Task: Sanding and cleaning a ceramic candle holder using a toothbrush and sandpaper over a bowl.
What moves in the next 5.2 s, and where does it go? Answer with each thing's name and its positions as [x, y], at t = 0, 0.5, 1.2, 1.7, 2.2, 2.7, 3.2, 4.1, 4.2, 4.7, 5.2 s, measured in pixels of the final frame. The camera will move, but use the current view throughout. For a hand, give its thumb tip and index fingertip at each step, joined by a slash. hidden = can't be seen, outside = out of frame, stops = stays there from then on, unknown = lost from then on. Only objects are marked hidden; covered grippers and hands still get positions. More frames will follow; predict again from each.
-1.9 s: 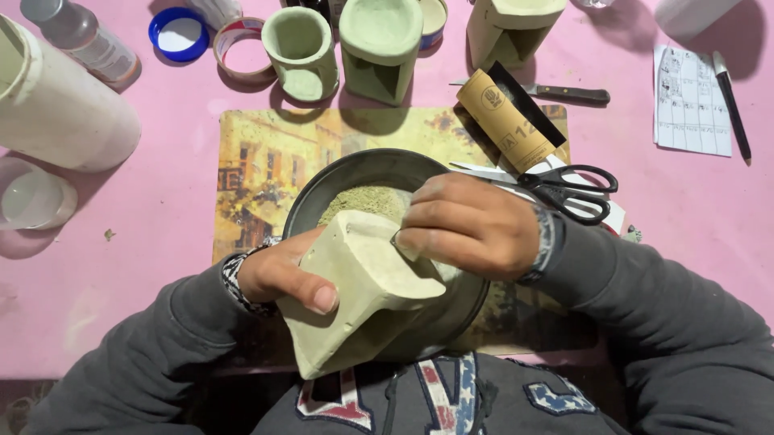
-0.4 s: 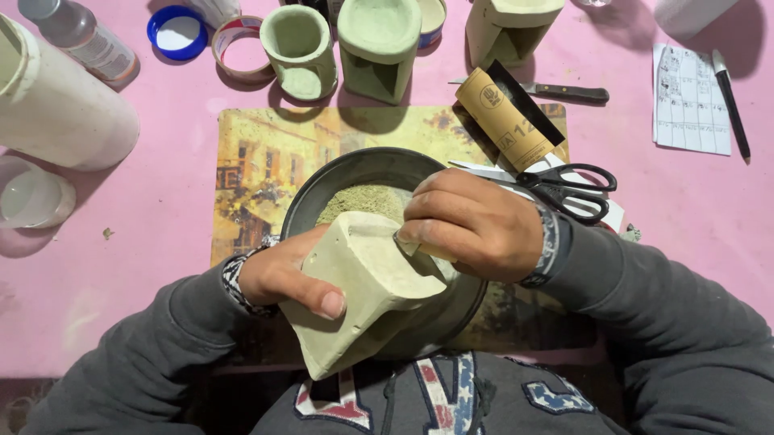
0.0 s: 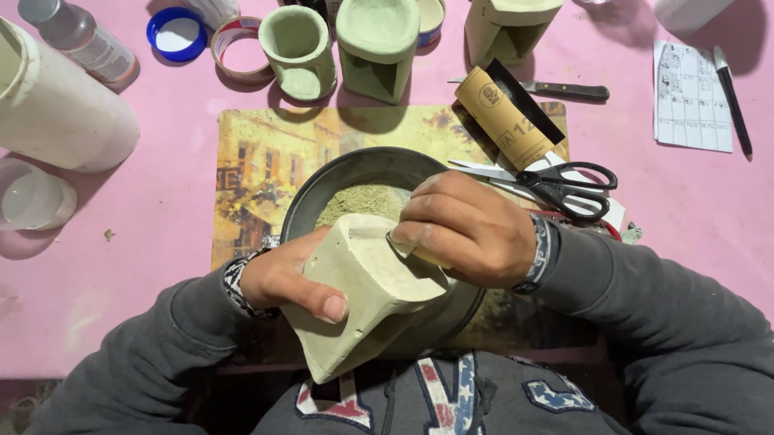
pale square ceramic candle holder: [360, 294] [375, 274] [375, 252] [375, 248] [376, 247] [375, 244] [375, 242] [380, 249] stops
small folded piece of sandpaper: [415, 250] [462, 214] [429, 218] [409, 207] [401, 213] [408, 206] [407, 203] [500, 179] [503, 184] [423, 213] [426, 203]
left hand: [335, 309]/[399, 249] [360, 341]/[396, 225] [381, 284]/[368, 192] [381, 285]/[368, 192] [376, 286]/[367, 192] [378, 280]/[362, 189] [375, 280]/[366, 190] [376, 288]/[356, 192] [382, 285]/[356, 189] [377, 285]/[373, 194] [382, 276]/[373, 190]
right hand: [418, 251]/[398, 223] [458, 215]/[442, 196] [438, 229]/[432, 208] [431, 225]/[413, 197] [423, 225]/[407, 198] [438, 205]/[417, 187] [429, 216]/[410, 195] [492, 166]/[484, 149] [495, 174]/[484, 159] [442, 237]/[425, 206] [458, 213]/[428, 189]

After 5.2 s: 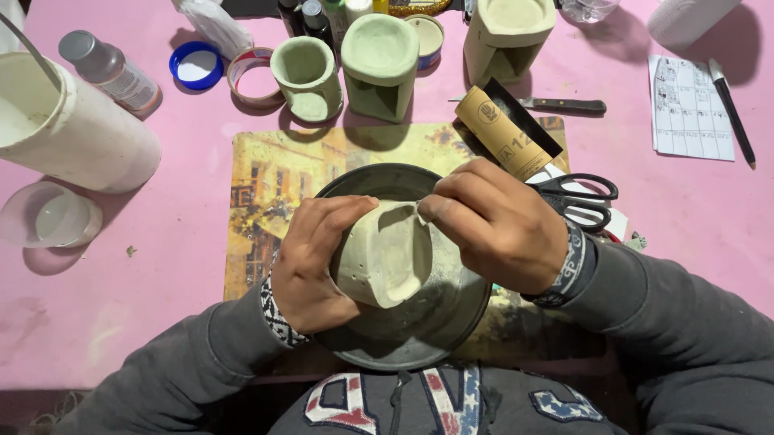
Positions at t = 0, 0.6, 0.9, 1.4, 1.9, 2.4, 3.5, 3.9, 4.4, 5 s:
pale square ceramic candle holder: [382, 254] [380, 254] [380, 253] [379, 256] [383, 261] [382, 258] [380, 257] [373, 244] [363, 236] [351, 221]
small folded piece of sandpaper: [423, 213] [414, 221] [413, 220] [407, 225] [469, 206] [421, 223] [486, 187] [410, 212] [403, 225] [424, 232]
left hand: [384, 285]/[372, 202] [371, 286]/[375, 206] [372, 287]/[373, 204] [380, 295]/[374, 206] [383, 304]/[369, 206] [383, 301]/[368, 203] [376, 296]/[363, 202] [372, 277]/[359, 195] [347, 268]/[352, 189] [364, 252]/[326, 183]
right hand: [456, 222]/[424, 199] [438, 235]/[415, 215] [428, 229]/[414, 212] [426, 231]/[411, 212] [464, 201]/[451, 185] [442, 218]/[431, 195] [474, 182]/[467, 162] [431, 217]/[412, 203] [419, 232]/[405, 218] [418, 240]/[408, 222]

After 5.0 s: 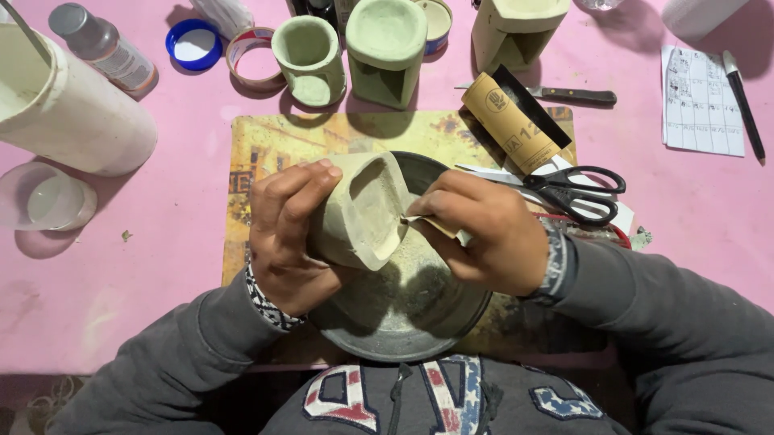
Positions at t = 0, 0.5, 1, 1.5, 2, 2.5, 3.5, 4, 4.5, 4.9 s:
pale square ceramic candle holder: [359, 211] [349, 206] [353, 208] [351, 210] [345, 197] [342, 192] [358, 202] [377, 227] [383, 236] [383, 238]
small folded piece of sandpaper: [433, 225] [415, 232] [415, 215] [404, 218] [419, 219] [415, 219] [426, 204] [440, 249] [444, 194] [449, 206]
left hand: [371, 244]/[335, 172] [378, 248]/[346, 183] [367, 250]/[333, 176] [370, 246]/[352, 190] [378, 237]/[346, 184] [349, 225]/[358, 184] [354, 249]/[350, 172] [386, 281]/[366, 174] [377, 303]/[377, 187] [376, 306]/[378, 192]
right hand: [427, 233]/[417, 214] [420, 226]/[404, 208] [437, 230]/[417, 210] [427, 235]/[404, 212] [407, 233]/[413, 215] [399, 234]/[401, 233] [427, 217]/[418, 197] [438, 245]/[421, 234] [440, 194]/[432, 190] [433, 215]/[428, 199]

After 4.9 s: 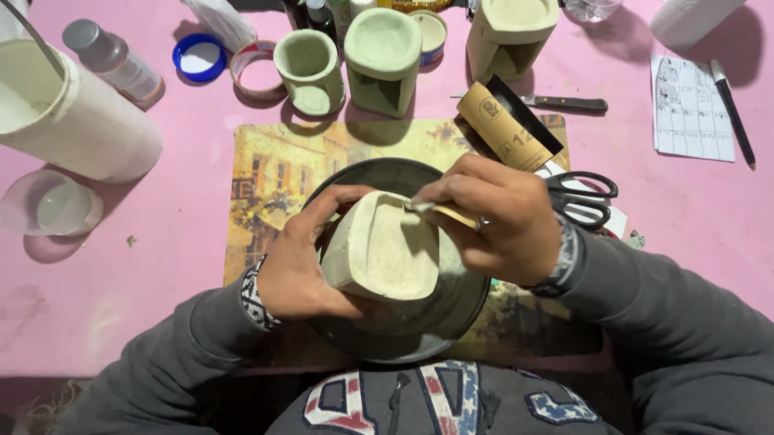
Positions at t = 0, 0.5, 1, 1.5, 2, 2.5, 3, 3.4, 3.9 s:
pale square ceramic candle holder: [381, 245] [374, 246] [381, 253] [382, 246] [379, 250] [378, 249] [376, 248] [382, 252] [385, 262]
small folded piece of sandpaper: [445, 214] [421, 264] [417, 227] [436, 200] [425, 229] [426, 231] [427, 235] [427, 229] [417, 249]
left hand: [375, 313]/[376, 200] [373, 300]/[375, 199] [381, 309]/[387, 207] [378, 291]/[368, 198] [389, 282]/[375, 206] [395, 280]/[375, 206] [390, 278]/[372, 204] [387, 285]/[378, 209] [391, 307]/[384, 212]
right hand: [430, 222]/[424, 207] [414, 265]/[403, 245] [403, 247]/[398, 220] [417, 211]/[415, 195] [404, 241]/[398, 239] [406, 238]/[396, 235] [404, 252]/[396, 249] [409, 235]/[402, 235] [419, 251]/[397, 227]

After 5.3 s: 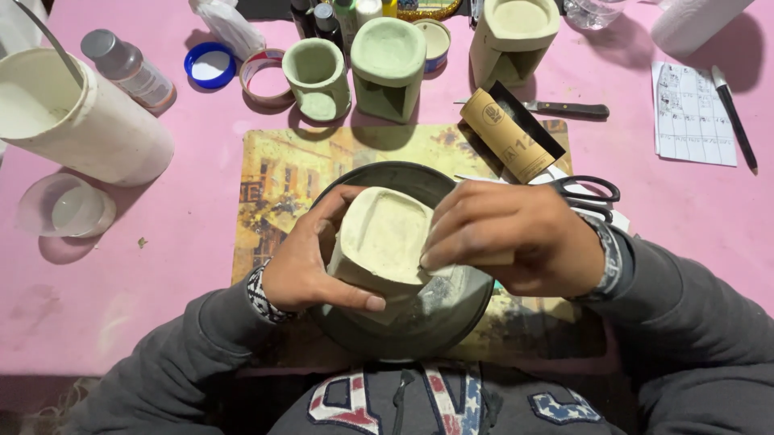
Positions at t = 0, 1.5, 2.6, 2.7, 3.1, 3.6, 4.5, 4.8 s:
pale square ceramic candle holder: [380, 247] [379, 220] [370, 278] [366, 281] [355, 274] [354, 268] [340, 218] [342, 213]
small folded piece of sandpaper: [472, 260] [546, 247] hidden hidden hidden hidden [573, 243] [573, 243]
blue and white toothbrush: hidden [529, 269] [433, 245] [447, 230] [450, 232] [440, 213] [439, 193] [442, 174]
left hand: [377, 306]/[383, 201] [368, 277]/[379, 173] [338, 295]/[403, 238] [328, 298]/[396, 240] [323, 281]/[382, 237] [334, 278]/[388, 236] [347, 236]/[379, 193] [344, 235]/[381, 182]
right hand: [456, 245]/[434, 250] [551, 285]/[550, 260] [461, 253]/[457, 237] [472, 242]/[470, 234] [472, 234]/[478, 228] [470, 207]/[479, 200] [466, 178]/[462, 171] [465, 174]/[472, 171]

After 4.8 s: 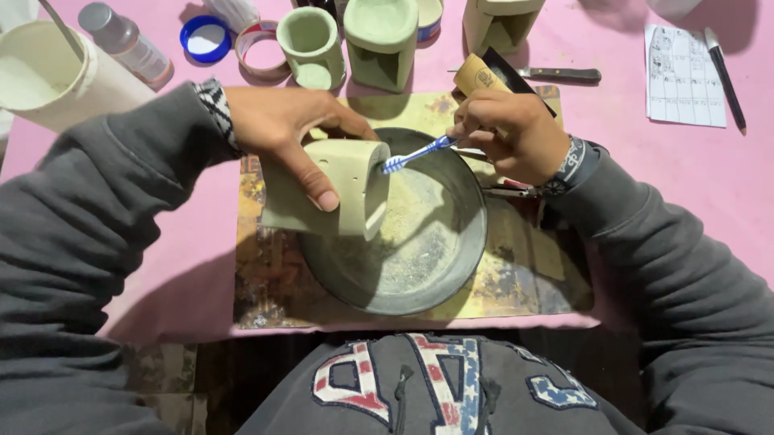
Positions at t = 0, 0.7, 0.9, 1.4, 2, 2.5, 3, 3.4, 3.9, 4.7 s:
pale square ceramic candle holder: [327, 190] [338, 176] [336, 175] [334, 182] [337, 176] [355, 171] [356, 204] [361, 215] [360, 211] [353, 209]
blue and white toothbrush: [437, 146] [438, 168] [432, 184] [439, 173] [449, 164] [455, 209] [459, 207] [444, 208] [444, 199] [463, 199]
left hand: [327, 213]/[370, 155] [318, 220]/[381, 120] [321, 218]/[381, 122] [316, 226]/[380, 132] [315, 222]/[380, 125] [341, 230]/[374, 115] [350, 250]/[369, 146] [348, 251]/[373, 156] [356, 253]/[369, 153] [344, 259]/[364, 153]
right hand: [461, 145]/[469, 142] [470, 169]/[470, 161] [466, 169]/[469, 170] [479, 155]/[482, 159] [482, 164]/[478, 155] [493, 221]/[483, 208] [490, 216]/[491, 207] [464, 234]/[468, 231] [476, 243]/[458, 224] [494, 218]/[486, 199]

